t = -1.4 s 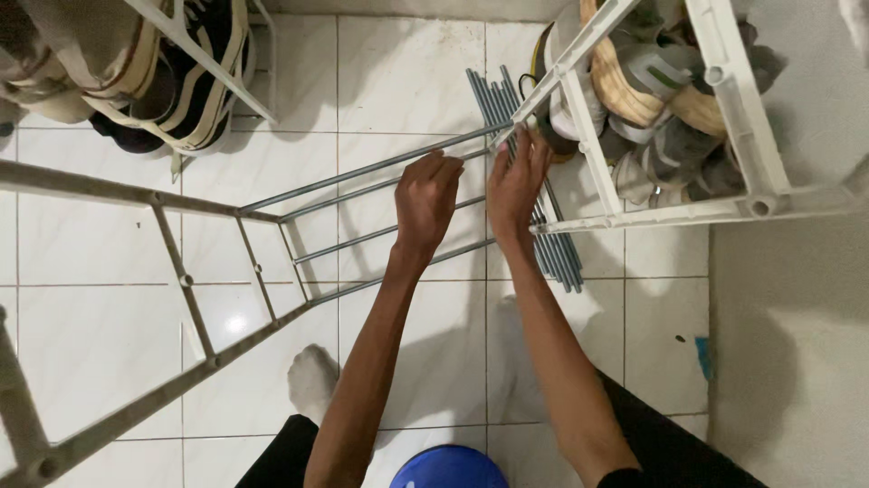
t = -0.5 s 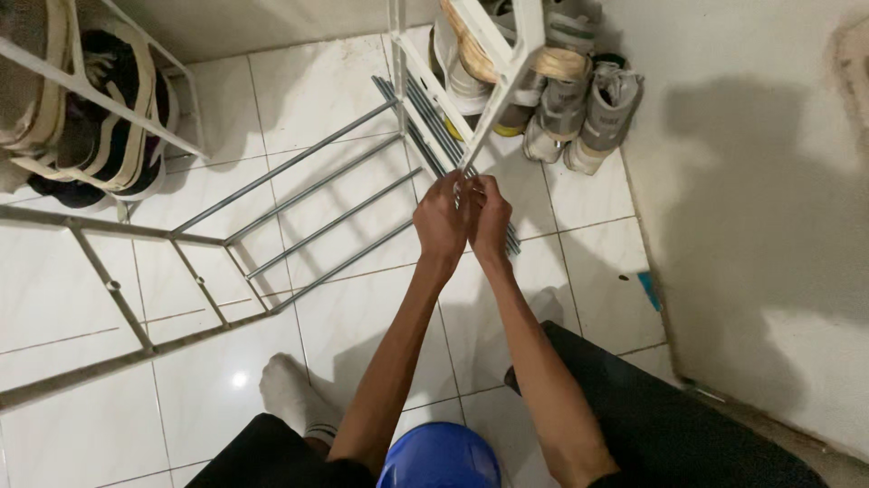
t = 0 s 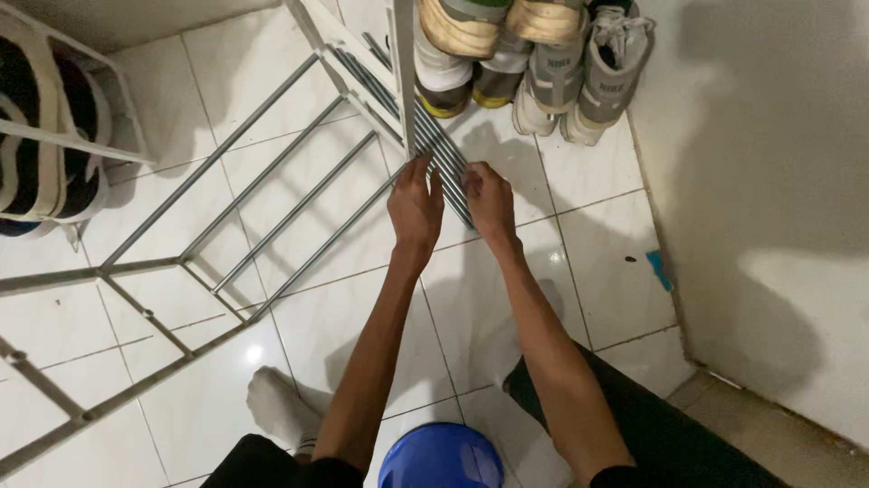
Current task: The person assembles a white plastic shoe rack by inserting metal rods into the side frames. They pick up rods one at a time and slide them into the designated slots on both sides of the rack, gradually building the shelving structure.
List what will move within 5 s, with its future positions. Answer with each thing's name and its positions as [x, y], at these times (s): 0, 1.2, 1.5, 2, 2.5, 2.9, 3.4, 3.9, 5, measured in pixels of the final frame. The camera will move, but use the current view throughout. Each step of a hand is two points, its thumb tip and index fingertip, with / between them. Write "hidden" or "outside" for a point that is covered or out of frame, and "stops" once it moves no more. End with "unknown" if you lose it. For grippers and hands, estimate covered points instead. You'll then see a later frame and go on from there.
gray metal rod: hidden [454, 128] [489, 156] [546, 176] [552, 190] [475, 196] [324, 217] [276, 209] [291, 206]
left hand: [434, 171]/[430, 153] [454, 175]/[466, 149] [474, 176]/[497, 144] [528, 182]/[541, 173] [516, 195]/[531, 182] [433, 206]/[445, 194] [288, 238]/[289, 226] [234, 254]/[219, 239] [204, 291]/[147, 279]
right hand: [471, 184]/[468, 169] [523, 203]/[521, 198] [578, 209]/[574, 205] [646, 219]/[646, 208] [609, 203]/[618, 192] [500, 203]/[509, 187] [343, 218]/[346, 202] [256, 233]/[258, 220] [218, 252]/[224, 241]

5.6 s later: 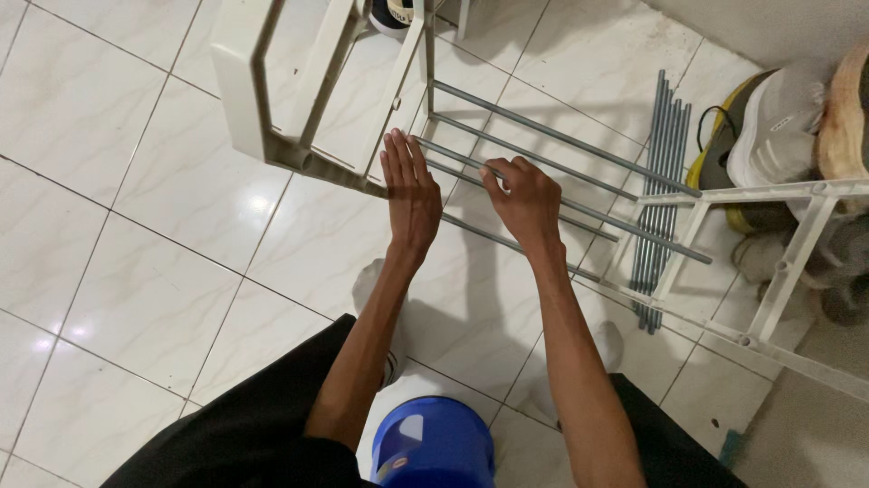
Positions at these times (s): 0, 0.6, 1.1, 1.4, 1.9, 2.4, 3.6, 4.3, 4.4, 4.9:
right hand: [484, 169]/[489, 167] [481, 172]/[489, 173] [480, 174]/[487, 180] [478, 178]/[484, 181] [479, 175]/[485, 183] [477, 175]/[485, 176] [436, 158]/[451, 169] [438, 155]/[441, 161] [435, 155]/[436, 163] [440, 164]/[445, 161]

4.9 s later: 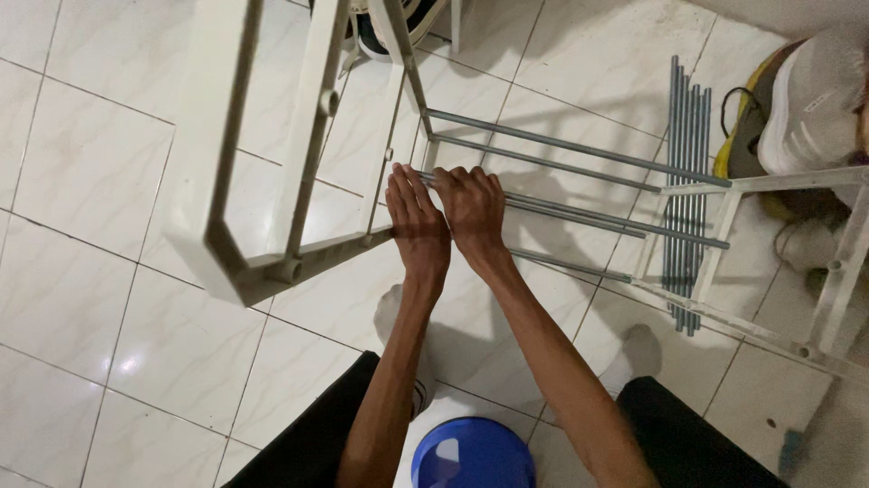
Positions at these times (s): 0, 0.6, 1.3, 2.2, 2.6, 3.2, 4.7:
gray metal rod: [568, 209] [562, 211] [560, 215] [571, 214] [543, 204] [529, 194] [516, 195]
left hand: [426, 206]/[405, 169] [427, 201]/[404, 169] [436, 192]/[403, 168] [440, 215]/[429, 167] [533, 224]/[548, 186] [660, 236]/[682, 220] [648, 225]/[677, 205]
right hand: [436, 184]/[440, 181] [423, 177]/[433, 182] [434, 184]/[437, 177] [482, 186]/[482, 189] [607, 211]/[606, 206] [650, 253]/[683, 228] [646, 270]/[685, 232]

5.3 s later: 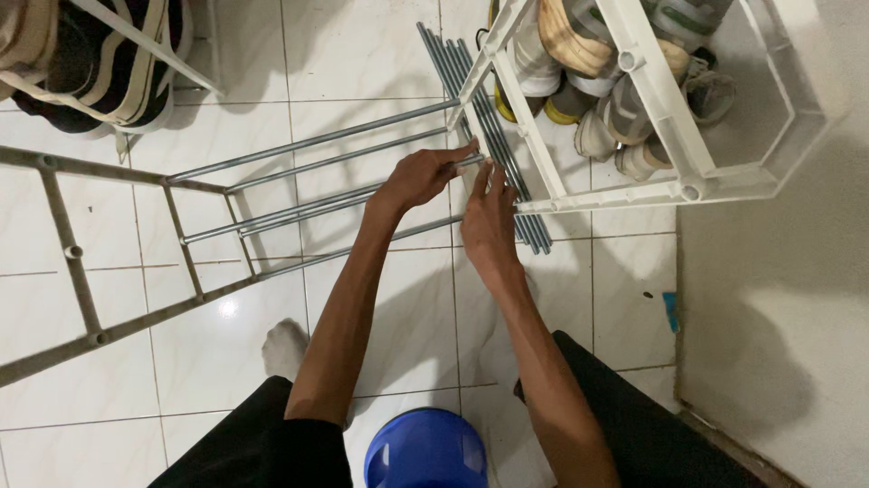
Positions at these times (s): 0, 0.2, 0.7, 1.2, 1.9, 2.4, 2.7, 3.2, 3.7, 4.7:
left hand: [458, 172]/[476, 142] [460, 172]/[477, 142] [482, 160]/[481, 146] [478, 160]/[484, 147] [473, 160]/[480, 141] [471, 156]/[471, 144] [464, 162]/[455, 159] [468, 157]/[451, 166] [468, 159]/[454, 160] [451, 161]/[436, 174]
right hand: [478, 215]/[490, 164] [481, 216]/[490, 164] [485, 207]/[486, 158] [489, 199]/[493, 153] [486, 200]/[493, 154] [487, 206]/[492, 154] [486, 202]/[495, 149] [485, 200]/[494, 151] [482, 199]/[495, 153] [467, 196]/[493, 147]

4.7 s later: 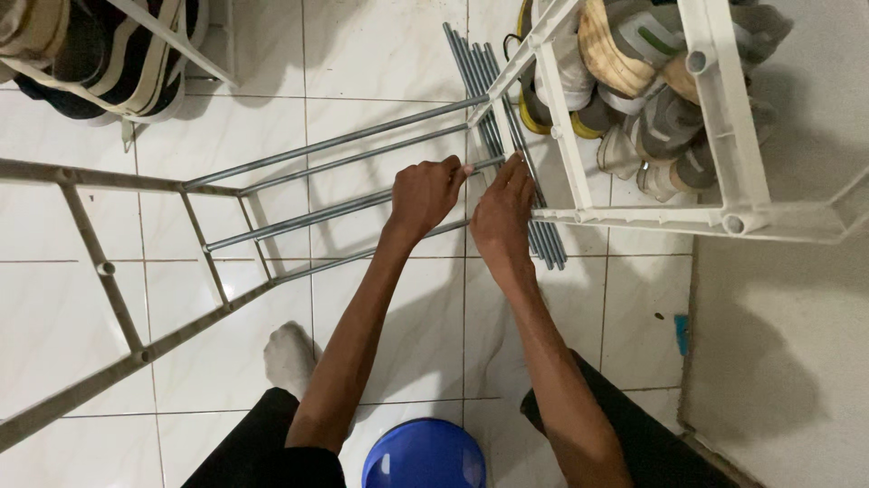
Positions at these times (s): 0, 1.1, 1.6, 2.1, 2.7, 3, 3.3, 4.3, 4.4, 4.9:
gray metal rod: [354, 203] [353, 202] [353, 201] [354, 202] [352, 199] [351, 189] [344, 180] [346, 192] stops
left hand: [471, 167]/[454, 179] [474, 169]/[462, 165] [461, 171]/[452, 169] [467, 169]/[452, 169] [467, 163]/[449, 166] [467, 157]/[451, 162] [454, 145]/[454, 135] [554, 248]/[557, 241] [550, 248]/[555, 235] [522, 238]/[529, 225]
right hand: [484, 204]/[516, 155] [487, 202]/[514, 152] [483, 207]/[515, 152] [490, 200]/[516, 150] [490, 199]/[516, 149] [488, 192]/[518, 145] [470, 170]/[505, 127] [621, 261]/[625, 256] [614, 267]/[620, 262] [550, 264]/[556, 257]

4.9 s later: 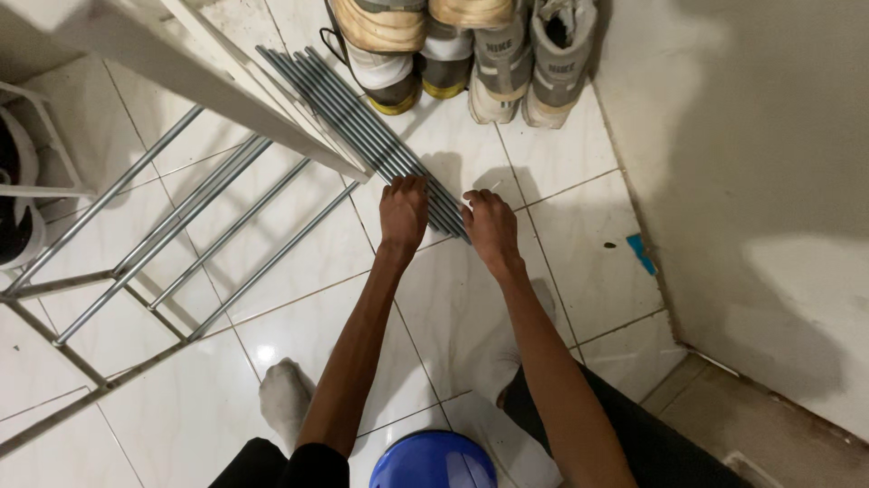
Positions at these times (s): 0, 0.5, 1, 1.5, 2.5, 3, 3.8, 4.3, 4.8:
gray metal rod: hidden [384, 127] [406, 147] [461, 178] [541, 208] [523, 213] [287, 248] [243, 263] [236, 268]
left hand: [423, 195]/[424, 179] [419, 196]/[424, 178] [425, 191]/[436, 172] [468, 183]/[472, 174] [562, 225]/[554, 215] [519, 230]/[516, 217] [264, 280]/[254, 271] [197, 311]/[184, 304] [106, 393]/[87, 399]
right hand: [464, 208]/[467, 199] [463, 206]/[464, 200] [482, 220]/[484, 213] [544, 218]/[532, 207] [584, 222]/[582, 206] [544, 231]/[545, 215] [292, 267]/[296, 252] [220, 293]/[214, 282] [228, 287]/[215, 279]

